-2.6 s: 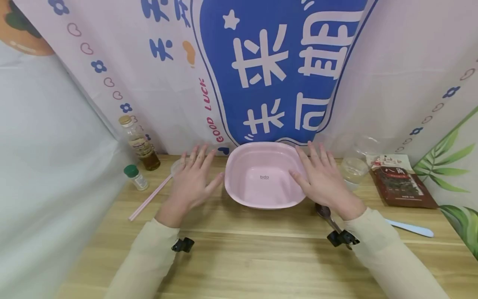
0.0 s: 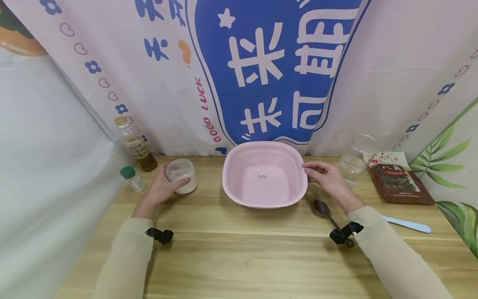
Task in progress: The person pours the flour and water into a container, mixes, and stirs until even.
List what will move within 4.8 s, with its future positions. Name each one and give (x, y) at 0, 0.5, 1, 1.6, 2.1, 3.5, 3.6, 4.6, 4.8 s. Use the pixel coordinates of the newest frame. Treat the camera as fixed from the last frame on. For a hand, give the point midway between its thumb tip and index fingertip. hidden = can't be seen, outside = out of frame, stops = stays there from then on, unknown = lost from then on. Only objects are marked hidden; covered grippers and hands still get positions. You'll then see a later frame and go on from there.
small clear plastic cup of flour: (181, 176) (185, 166) (208, 157) (230, 155) (239, 156) (251, 158) (251, 158) stops
left hand: (175, 170) (182, 160) (203, 156) (222, 156) (231, 157) (243, 160) (244, 160) (249, 162) (249, 163)

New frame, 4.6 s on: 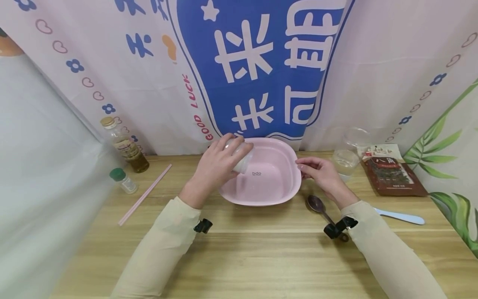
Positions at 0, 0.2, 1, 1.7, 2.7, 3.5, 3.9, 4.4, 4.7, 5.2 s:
small clear plastic cup of flour: (240, 159) (241, 160) (242, 161) (242, 161) (245, 165) (244, 164) (245, 166) stops
left hand: (240, 161) (241, 161) (242, 162) (242, 163) (245, 166) (245, 166) (245, 168) stops

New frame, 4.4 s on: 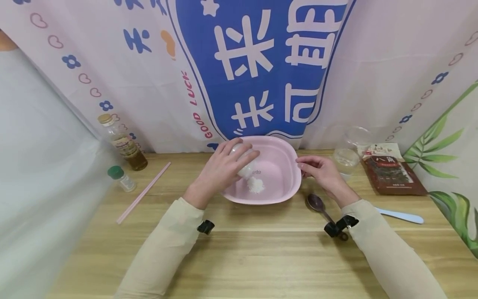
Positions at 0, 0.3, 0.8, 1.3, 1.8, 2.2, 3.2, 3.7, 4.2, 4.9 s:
small clear plastic cup of flour: (244, 165) (243, 166) (245, 168) (244, 168) (236, 163) (222, 153) (175, 169) (171, 172) stops
left hand: (244, 168) (244, 167) (244, 169) (243, 168) (232, 159) (215, 151) (168, 163) (164, 167) (149, 156) (173, 162)

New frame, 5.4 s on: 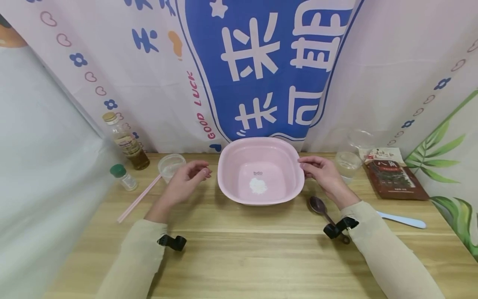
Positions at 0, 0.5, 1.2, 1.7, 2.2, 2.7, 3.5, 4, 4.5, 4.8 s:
pink plastic basin: (261, 171) (261, 171) (261, 171) (262, 171) (266, 171) (269, 171) stops
clear water carafe: (353, 155) (353, 155) (353, 155) (353, 155) (353, 155) (351, 158) (348, 159) (341, 160) (332, 162) (326, 162)
left hand: (202, 167) (214, 162) (217, 165) (218, 165) (221, 164) (226, 164) stops
right hand: (293, 162) (296, 161) (311, 165) (340, 173) (355, 171) (348, 156) (338, 152) (331, 162) (322, 160) (318, 162)

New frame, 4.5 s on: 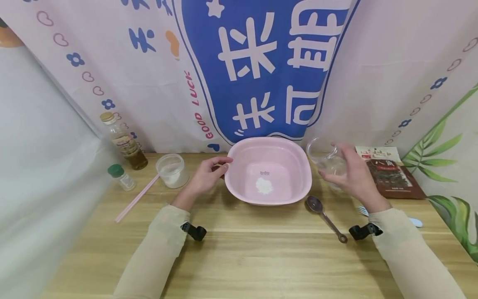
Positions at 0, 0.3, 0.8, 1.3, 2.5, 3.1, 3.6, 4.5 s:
clear water carafe: (329, 161) (323, 161) (318, 162) (320, 163) (321, 162) stops

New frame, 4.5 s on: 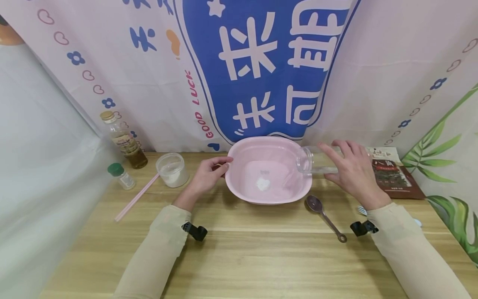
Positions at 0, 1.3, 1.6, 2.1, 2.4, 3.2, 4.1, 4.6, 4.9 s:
clear water carafe: (323, 160) (322, 160) (322, 161) (321, 159) (321, 160) (342, 158) (347, 156) stops
right hand: (315, 160) (314, 159) (313, 159) (313, 160) (315, 160) (332, 153) (341, 152) (358, 167) (343, 197)

